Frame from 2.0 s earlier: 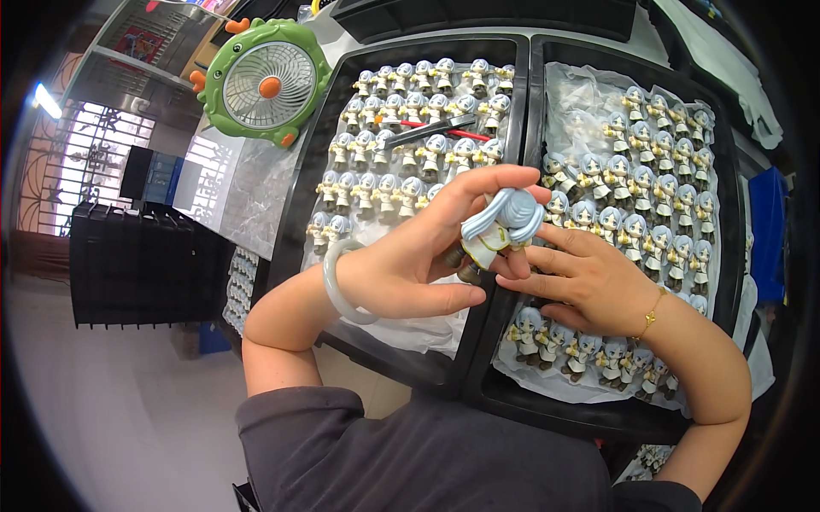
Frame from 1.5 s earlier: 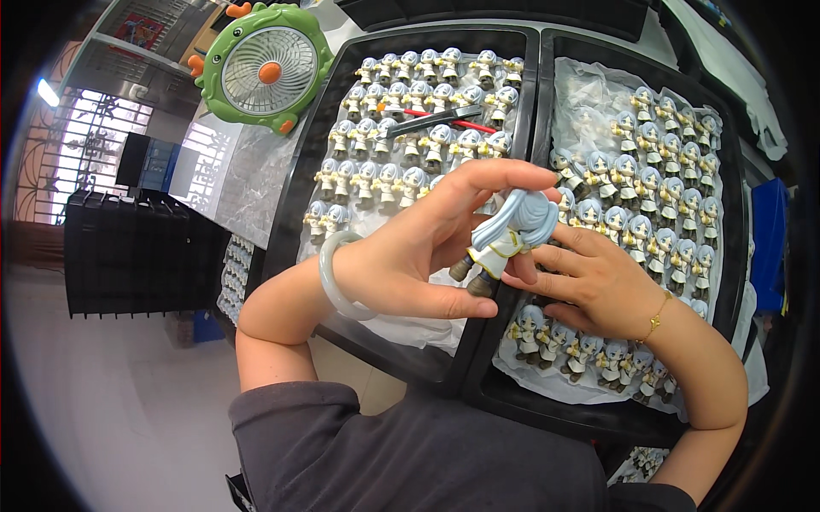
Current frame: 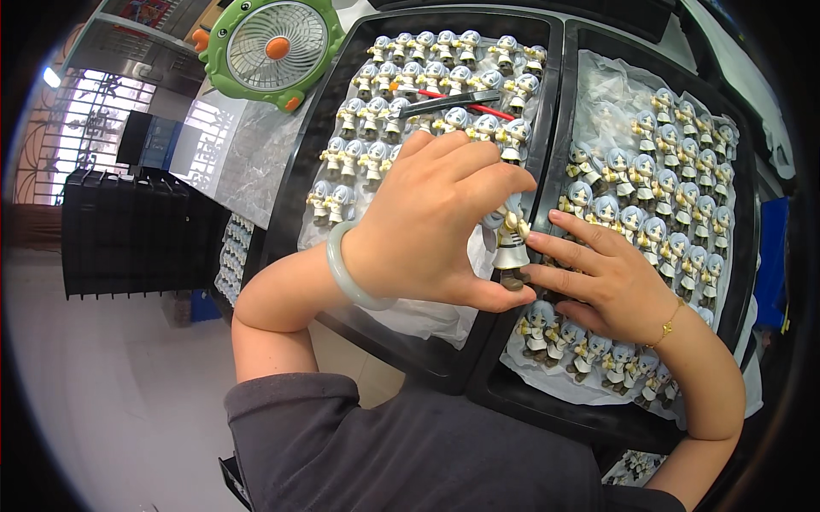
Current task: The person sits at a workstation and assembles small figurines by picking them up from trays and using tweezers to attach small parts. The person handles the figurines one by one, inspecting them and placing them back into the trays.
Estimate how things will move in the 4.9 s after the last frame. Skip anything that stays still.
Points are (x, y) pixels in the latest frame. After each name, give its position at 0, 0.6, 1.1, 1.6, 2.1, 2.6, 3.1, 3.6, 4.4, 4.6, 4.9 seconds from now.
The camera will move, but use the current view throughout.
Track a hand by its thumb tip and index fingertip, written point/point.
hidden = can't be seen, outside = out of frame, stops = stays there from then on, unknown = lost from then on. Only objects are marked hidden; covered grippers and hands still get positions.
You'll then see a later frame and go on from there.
blue-haired figurine: (510, 239) (354, 118) (355, 207) stops
blue-haired figurine: (644, 131) (644, 131) (644, 131) (644, 131) (636, 111) (544, 217) (521, 243) (524, 248) (475, 298) (441, 301) (436, 253)
left hand: (508, 279)/(527, 186) (377, 182)/(356, 70) (344, 237)/(366, 186) (463, 171)/(503, 125) (634, 106)/(635, 82) (514, 287)/(552, 155) (496, 316)/(538, 164) (492, 323)/(540, 169) (459, 348)/(509, 262) (408, 360)/(473, 274) (383, 266)/(478, 230)
right hand: (569, 302)/(531, 273) (573, 302)/(529, 270) (571, 298)/(529, 270) (555, 301)/(525, 272) (546, 301)/(512, 269) (561, 299)/(527, 274) (564, 299)/(529, 274) unknown

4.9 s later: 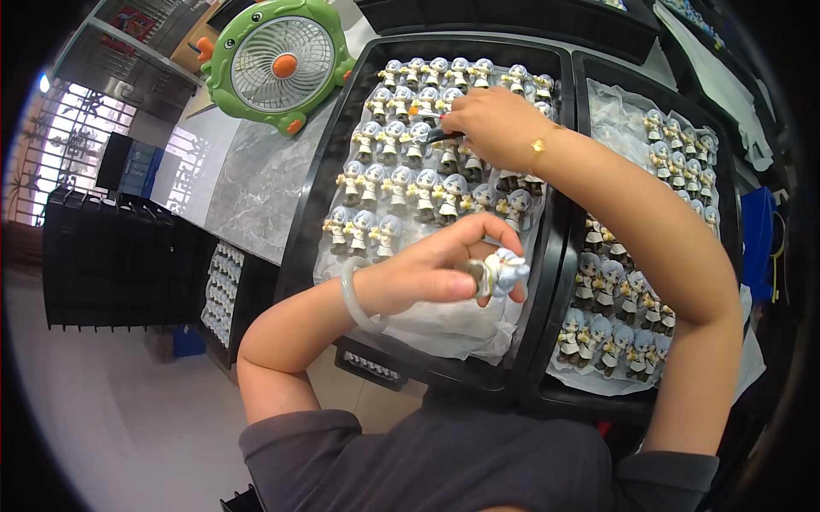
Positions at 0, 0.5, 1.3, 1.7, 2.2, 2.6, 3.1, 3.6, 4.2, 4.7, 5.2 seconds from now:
blue-haired figurine: (500, 273) (459, 245) (470, 262) (471, 262) (471, 265) (471, 266) (469, 265) (468, 266) (466, 271) stops
black tweezers: (448, 134) (488, 40) (537, 266) (535, 265) (532, 273) (531, 278) (530, 274) (530, 276) (528, 281) (530, 284) (529, 288)
left hand: (474, 287)/(522, 249) (396, 199)/(511, 224) (416, 238)/(509, 238) (424, 229)/(508, 239) (418, 224)/(510, 248) (421, 232)/(510, 245) (414, 233)/(506, 250) (412, 227)/(508, 246) (410, 239)/(506, 248) stops
right hand: (471, 140)/(456, 129) (506, 66)/(475, 34) (514, 281)/(537, 259) (510, 282)/(538, 261) (507, 285)/(538, 265) (508, 290)/(544, 267) (504, 282)/(540, 271) (504, 286)/(541, 269) (504, 291)/(540, 270) stops

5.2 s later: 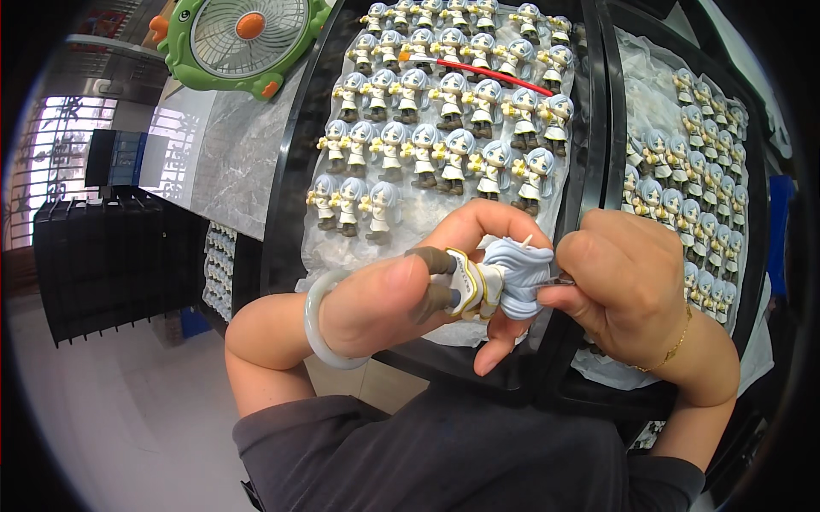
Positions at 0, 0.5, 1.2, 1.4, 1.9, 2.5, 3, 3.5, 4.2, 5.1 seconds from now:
blue-haired figurine: (489, 282) (510, 263) (521, 273) (510, 264) (499, 253) (770, 188) (701, 451) hidden hidden hidden
black tweezers: (561, 282) (617, 138) (600, 147) (599, 144) (593, 141) (775, 208) hidden hidden (779, 264) (702, 294)
blue-haired figurine: (692, 124) (692, 124) (692, 124) (692, 124) (692, 124) hidden hidden hidden (684, 86) (655, 285)
left hand: (412, 261)/(541, 241) (497, 316)/(512, 186) (495, 290)/(548, 218) (484, 263)/(548, 216) (476, 253)/(538, 211) unknown
right hand: (532, 297)/(576, 268) (592, 152)/(618, 153) (584, 154)/(608, 151) (583, 152)/(607, 148) (580, 154)/(601, 145) (762, 303)/(736, 225) (691, 453)/(695, 450) (627, 441)/(631, 439) (788, 218)/(773, 218) (659, 330)/(651, 302)

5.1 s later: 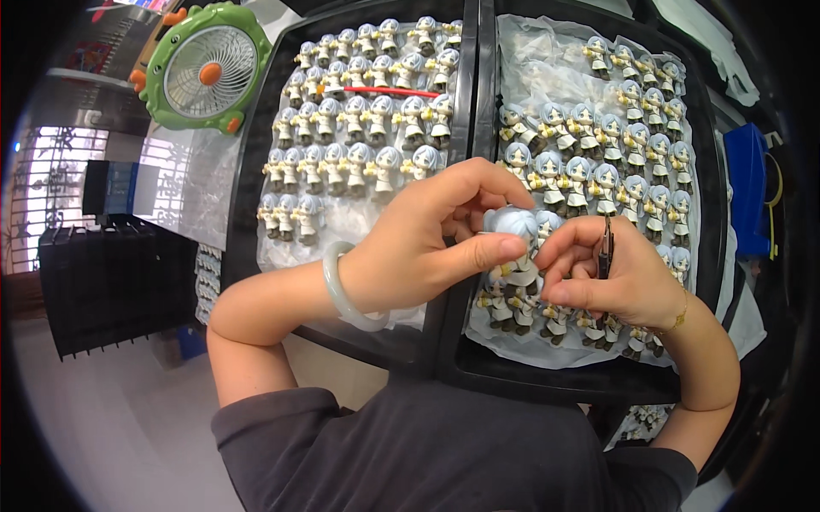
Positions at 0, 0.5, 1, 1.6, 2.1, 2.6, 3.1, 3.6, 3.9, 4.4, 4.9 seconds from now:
black tweezers: (606, 253) (597, 262) (601, 259) (630, 248) (596, 250) (599, 239) (607, 220) (638, 219) (640, 220) (640, 220) (644, 229)
blue-haired figurine: (515, 246) (544, 275) (538, 281) (289, 162) (323, 219) stops
blue-haired figurine: (597, 56) (597, 56) (597, 56) (597, 56) (597, 56) (598, 55) (526, 74) (452, 216) (429, 203) (413, 175) (351, 226)
left hand: (514, 242)/(524, 198) (536, 274)/(542, 239) (506, 312)/(566, 235) (315, 203)/(295, 120) (321, 255)/(327, 179) (597, 53)/(599, 45) (493, 53)/(527, 31) (422, 282)/(460, 135) (417, 246)/(440, 145) (403, 232)/(409, 121) (341, 255)/(353, 203)
right hand: (547, 296)/(544, 270) (538, 315)/(534, 274) (542, 304)/(539, 271) (598, 221)/(582, 231) (554, 278)/(551, 279) (555, 263)/(553, 268) (572, 241)/(567, 256) (604, 203)/(599, 221) (611, 197)/(606, 213) (614, 194)/(609, 209) (602, 240)/(600, 251)

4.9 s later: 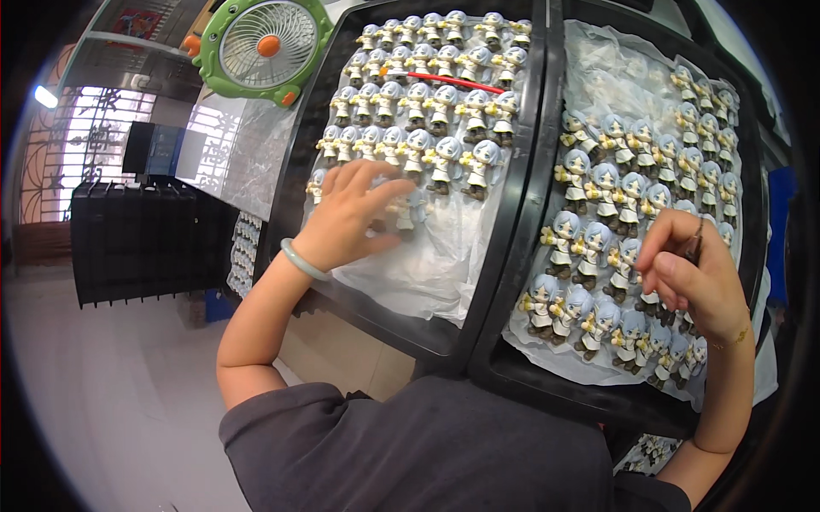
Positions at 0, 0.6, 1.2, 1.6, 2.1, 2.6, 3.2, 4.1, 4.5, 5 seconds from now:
black tweezers: (692, 253) (625, 313) (639, 298) (647, 287) (652, 327) (664, 317) (672, 318) (683, 281) hidden hidden
blue-haired figurine: (683, 82) (683, 82) (663, 77) (665, 57) (564, 220) (525, 232) (518, 244) (623, 288) hidden (625, 468)
left hand: (388, 239)/(409, 188) (671, 79)/(671, 70) (658, 56)/(657, 47) (664, 50)/(655, 31) (522, 295)/(558, 145) (509, 281)/(562, 177) (512, 256)/(541, 183) (589, 313)/(649, 225) (710, 239)/(764, 212) (659, 92)/(664, 72)
right hand: (652, 258)/(647, 269) (600, 369)/(616, 353) (613, 364)/(622, 337) (618, 347)/(629, 327) (620, 382)/(629, 354) (633, 372)/(638, 344) (637, 373)/(643, 342) (624, 337)/(622, 287) (709, 479)/(721, 468) (620, 464)/(624, 469)

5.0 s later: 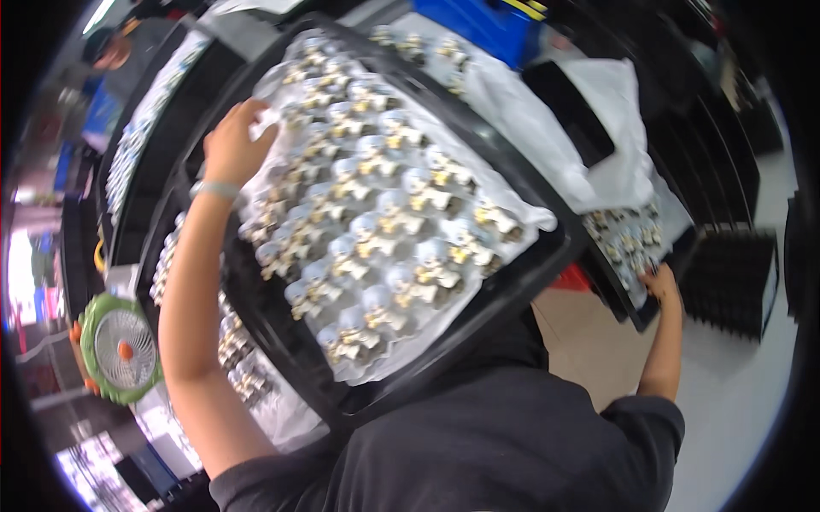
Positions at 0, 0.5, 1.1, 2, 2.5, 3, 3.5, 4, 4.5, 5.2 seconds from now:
black tweezers: (725, 181) (726, 181) (257, 273) (289, 270) (284, 265) (345, 327) (331, 314) (338, 296) (332, 278) (285, 267)
blue-haired figurine: (301, 67) (306, 62) (181, 359) (235, 360) (267, 370) (258, 373) stops
blue-haired figurine: (294, 120) (294, 120) (294, 120) (294, 120) (294, 120) (294, 120) (204, 172) (228, 344) (242, 350) (258, 381)
left hand: (271, 131)/(262, 112) (304, 64)/(302, 57) (226, 391)/(165, 311) (268, 372)/(213, 340) (287, 391)/(256, 354) (260, 143)/(251, 126) (191, 168)/(200, 140) (254, 375)/(198, 316) (255, 373)/(217, 331) (344, 465)/(335, 453)
right hand: (641, 276)/(649, 272) (695, 169)/(684, 190) (224, 290)/(255, 299) (289, 308)/(312, 308) (281, 306)/(304, 305) (352, 376)/(374, 349) (345, 359)/(366, 331) (352, 345)/(364, 327) (353, 331)/(360, 315) (294, 317)/(313, 305)

